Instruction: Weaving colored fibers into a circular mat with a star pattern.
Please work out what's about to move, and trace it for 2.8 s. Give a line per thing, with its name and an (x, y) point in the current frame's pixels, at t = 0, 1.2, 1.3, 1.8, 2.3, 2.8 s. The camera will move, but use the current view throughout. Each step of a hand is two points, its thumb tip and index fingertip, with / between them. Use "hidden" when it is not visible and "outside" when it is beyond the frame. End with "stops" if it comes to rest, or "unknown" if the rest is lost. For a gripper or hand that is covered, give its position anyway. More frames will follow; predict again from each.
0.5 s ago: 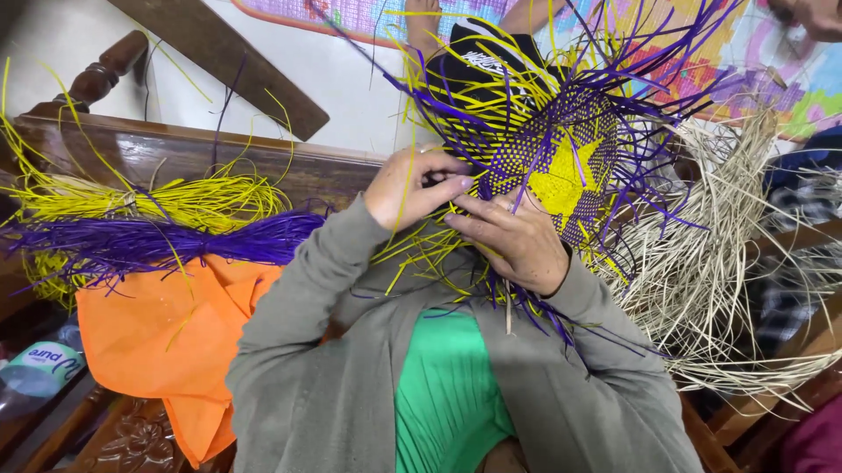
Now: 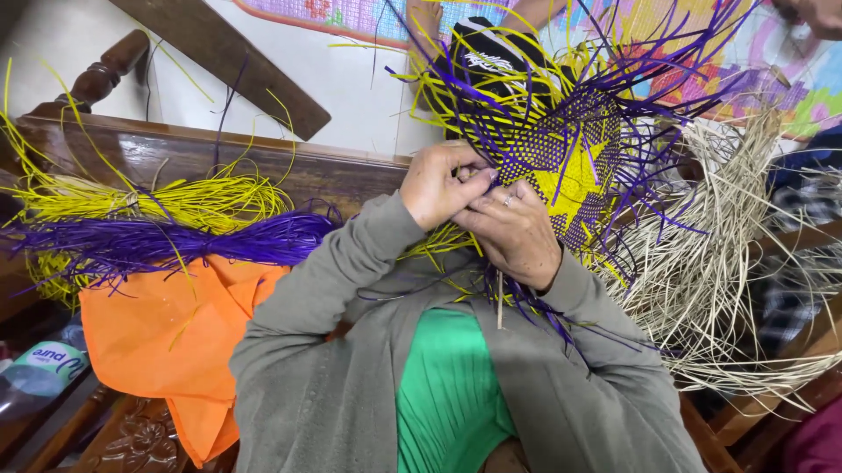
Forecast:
purple and yellow woven star mat: (563, 177) (532, 158) (536, 154) (523, 156) (510, 152) (537, 157)
left hand: (490, 174)/(491, 171) (493, 176)/(493, 170) (492, 172)/(496, 166) (485, 176)/(489, 174) (464, 181)/(465, 171) (493, 168)/(492, 158)
right hand: (463, 223)/(449, 218) (490, 174)/(487, 168) (489, 179)/(489, 179) (483, 186)/(474, 186) (467, 187)/(463, 166) (506, 215)/(496, 217)

